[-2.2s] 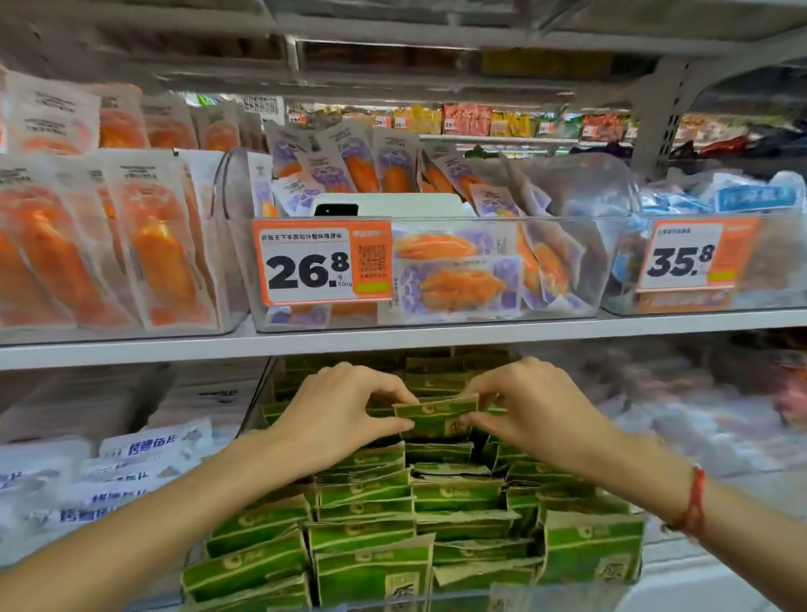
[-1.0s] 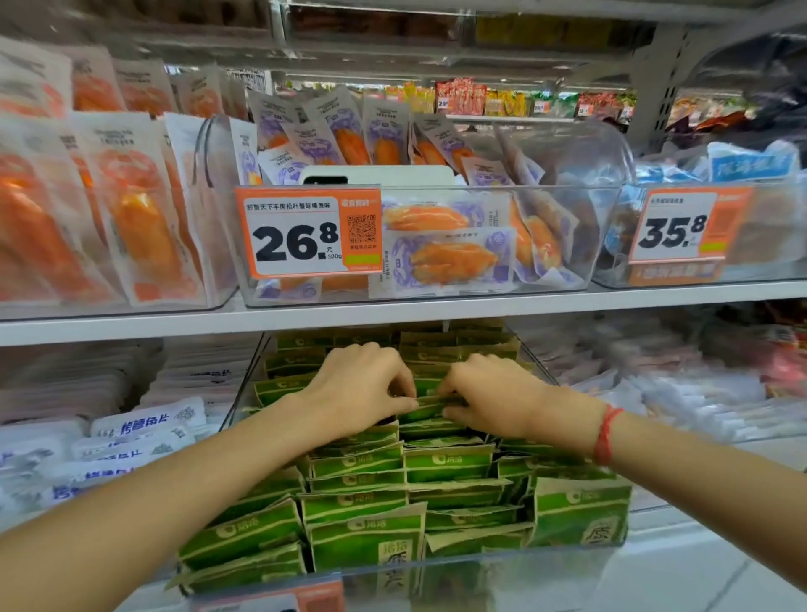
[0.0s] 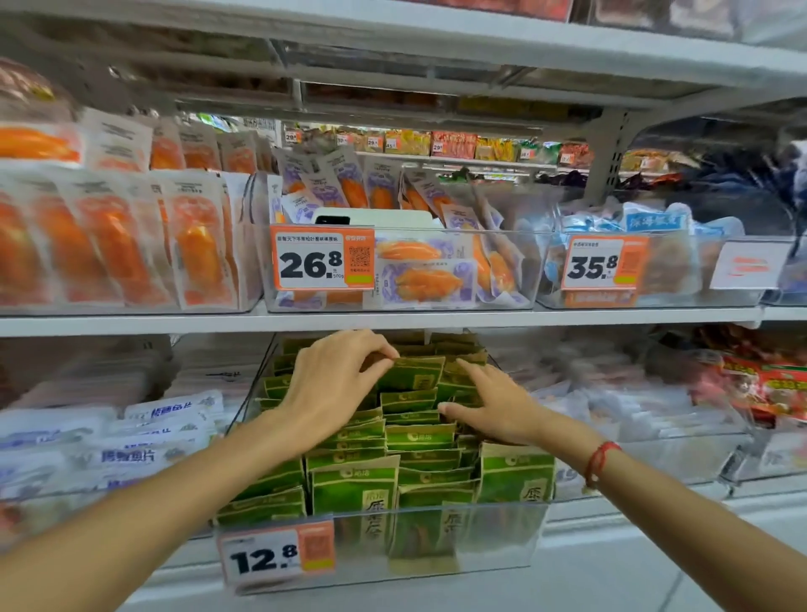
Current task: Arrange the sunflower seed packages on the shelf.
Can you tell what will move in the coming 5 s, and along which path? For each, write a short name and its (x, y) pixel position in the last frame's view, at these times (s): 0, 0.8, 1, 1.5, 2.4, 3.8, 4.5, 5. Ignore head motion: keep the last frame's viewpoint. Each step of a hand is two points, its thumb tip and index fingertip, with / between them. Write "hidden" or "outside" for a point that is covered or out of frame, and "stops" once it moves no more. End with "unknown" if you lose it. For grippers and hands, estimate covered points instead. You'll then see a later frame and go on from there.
green sunflower seed packet: (410, 376) (367, 523) (343, 574) outside outside outside outside outside
left hand: (393, 356)/(400, 348) (330, 518)/(350, 472) (312, 548)/(326, 519) (317, 611)/(314, 595) outside (334, 611)/outside outside/(368, 598) outside/(375, 586)
right hand: (436, 402)/(452, 354) (404, 512)/(391, 499) (372, 555)/(366, 540) (339, 597)/(356, 566) outside/(381, 590) outside/(366, 594) outside/(385, 600) outside/(389, 597)

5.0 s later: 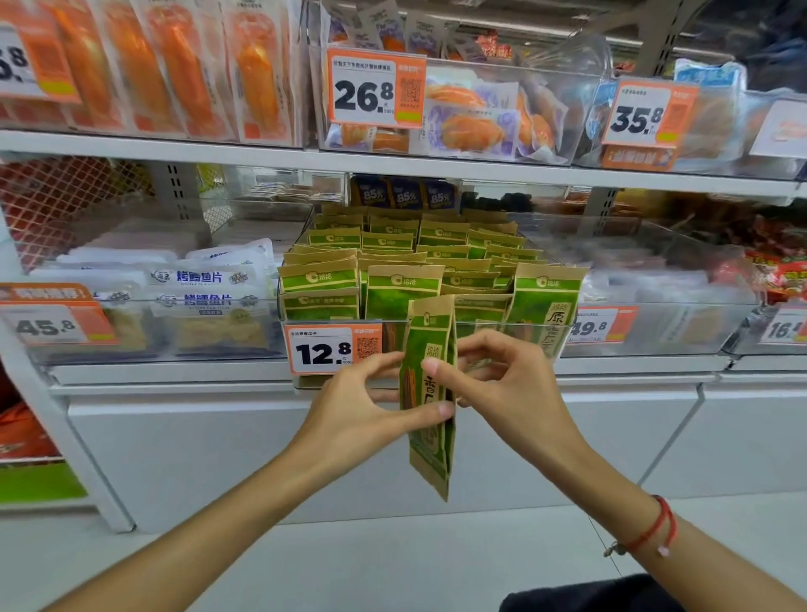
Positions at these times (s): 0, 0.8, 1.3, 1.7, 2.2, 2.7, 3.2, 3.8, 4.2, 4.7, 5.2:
green sunflower seed packet: (430, 394) (411, 358) (397, 332) (418, 346) (414, 373) (436, 350) (487, 149) (450, 218) (450, 222) (439, 237) (442, 251)
left hand: (459, 411)/(424, 351) (415, 376)/(400, 319) (416, 360)/(373, 296) (422, 350)/(383, 313) (427, 374)/(407, 340) (426, 368)/(415, 319) (467, 190)/(465, 150) (429, 222)/(441, 204) (428, 226)/(431, 217) (427, 233)/(430, 233) (433, 246)/(433, 247)
right hand: (426, 360)/(438, 353) (422, 387)/(417, 344) (421, 390)/(411, 339) (437, 370)/(434, 341) (442, 356)/(442, 336) (456, 336)/(450, 311) (510, 163)/(514, 126) (456, 220)/(453, 213) (468, 221)/(462, 222) (450, 228)/(439, 228) (450, 247)/(442, 244)

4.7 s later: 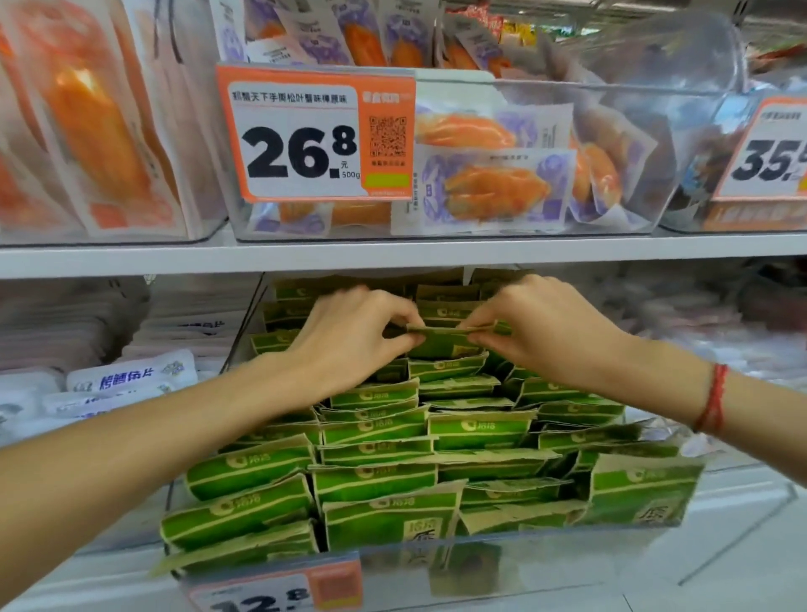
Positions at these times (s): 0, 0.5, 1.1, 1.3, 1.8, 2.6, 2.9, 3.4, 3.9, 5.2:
green sunflower seed packet: hidden hidden hidden hidden (457, 324) (581, 370) outside outside outside outside
left hand: (427, 333)/(432, 327) (436, 340)/(435, 338) (420, 312)/(429, 309) (427, 305)/(430, 284) (437, 306)/(438, 297) (525, 414)/(531, 328) unknown
right hand: (462, 327)/(445, 324) (461, 342)/(448, 333) (480, 367)/(460, 326) (492, 361)/(497, 292) (494, 366)/(507, 311) (586, 381)/(578, 315) outside/(729, 487) outside outside outside

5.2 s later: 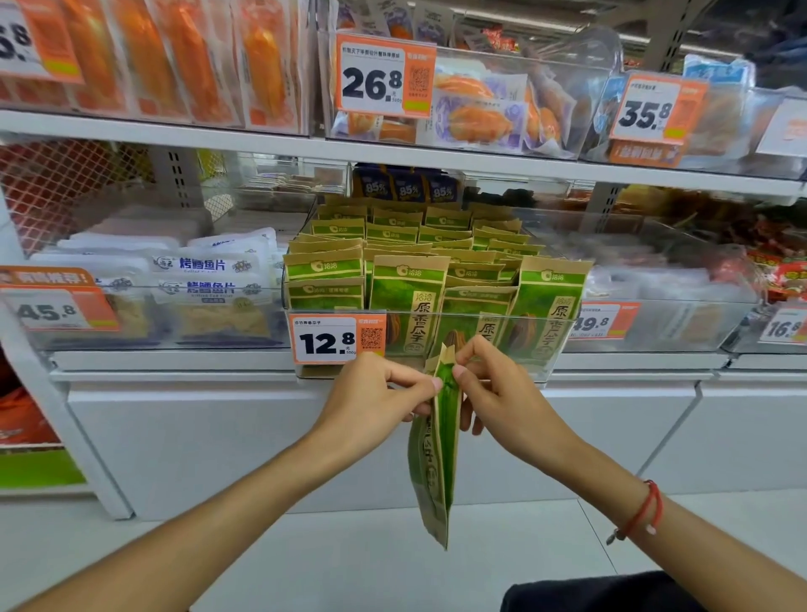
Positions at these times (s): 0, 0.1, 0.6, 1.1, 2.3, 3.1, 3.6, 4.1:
green sunflower seed packet: (436, 444) (433, 437) (434, 433) (438, 394) (411, 385) (412, 399) (423, 417) (420, 380)
left hand: (438, 381)/(450, 387) (432, 377)/(445, 383) (416, 373)/(430, 379) (395, 346)/(414, 338) (381, 354)/(380, 343) (424, 370)/(414, 365) (445, 390)/(426, 367) (428, 363)/(408, 342)
right hand: (451, 363)/(453, 375) (440, 371)/(443, 369) (422, 451)/(417, 366) (425, 403)/(440, 373) (432, 416)/(452, 394) (411, 400)/(408, 370) (441, 359)/(421, 364) (422, 410)/(415, 370)

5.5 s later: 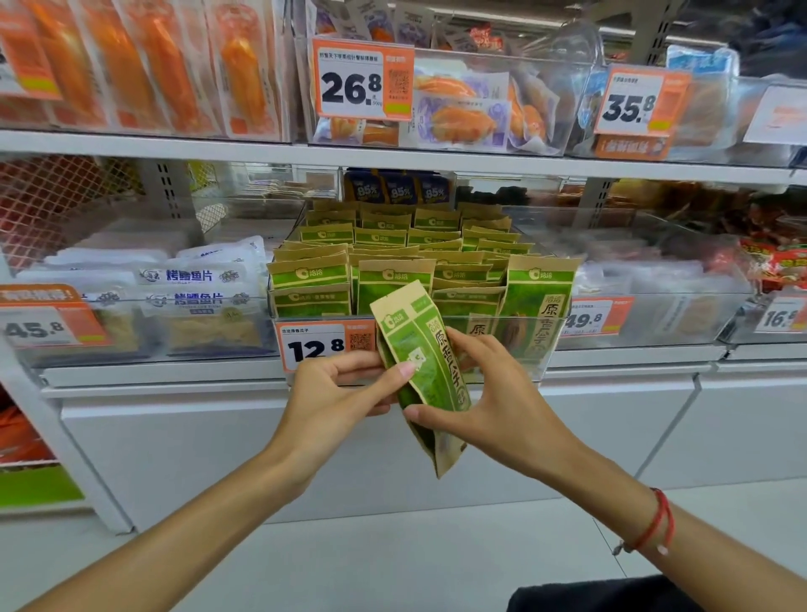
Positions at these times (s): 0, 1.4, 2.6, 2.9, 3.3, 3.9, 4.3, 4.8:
green sunflower seed packet: (424, 374) (472, 154) (437, 227) (438, 228) (433, 240) (436, 237) (436, 237) hidden
green sunflower seed packet: hidden hidden hidden hidden hidden (436, 221) (436, 216) (463, 182)
left hand: (409, 367)/(409, 357) (435, 175)/(432, 149) (424, 224)/(422, 215) (425, 216)/(424, 214) (420, 229)/(420, 228) (423, 216)/(422, 220) (422, 208)/(420, 210) (435, 147)/(444, 131)
right hand: (401, 411)/(429, 316) (481, 159)/(484, 122) (446, 234)/(447, 238) (454, 222)/(453, 221) (445, 235)/(447, 238) (457, 266)/(463, 238) (460, 266)/(464, 240) (444, 200)/(448, 181)

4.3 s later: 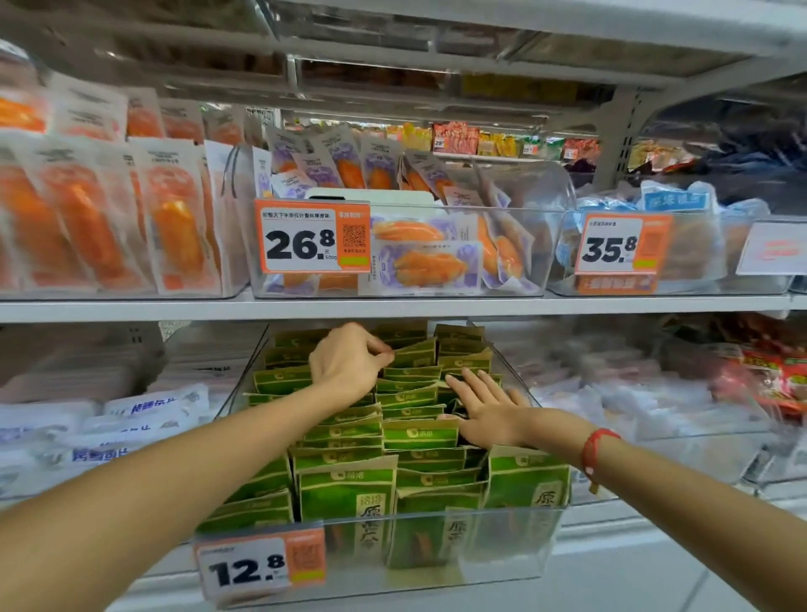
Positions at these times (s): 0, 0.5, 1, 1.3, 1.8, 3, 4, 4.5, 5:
green sunflower seed packet: (409, 353) (425, 372) (384, 578) outside outside (308, 606) outside outside (404, 568)
left hand: (391, 346)/(391, 345) (385, 347)/(395, 327) (331, 575)/(321, 495) (310, 589)/(316, 533) outside/(359, 557) outside/(299, 550) outside/(393, 605) outside (344, 599)/(375, 535)
right hand: (438, 413)/(442, 373) (405, 381)/(410, 356) outside/(418, 528) (358, 601)/(356, 554) outside outside outside/(373, 555) outside/(406, 549) (449, 595)/(449, 467)

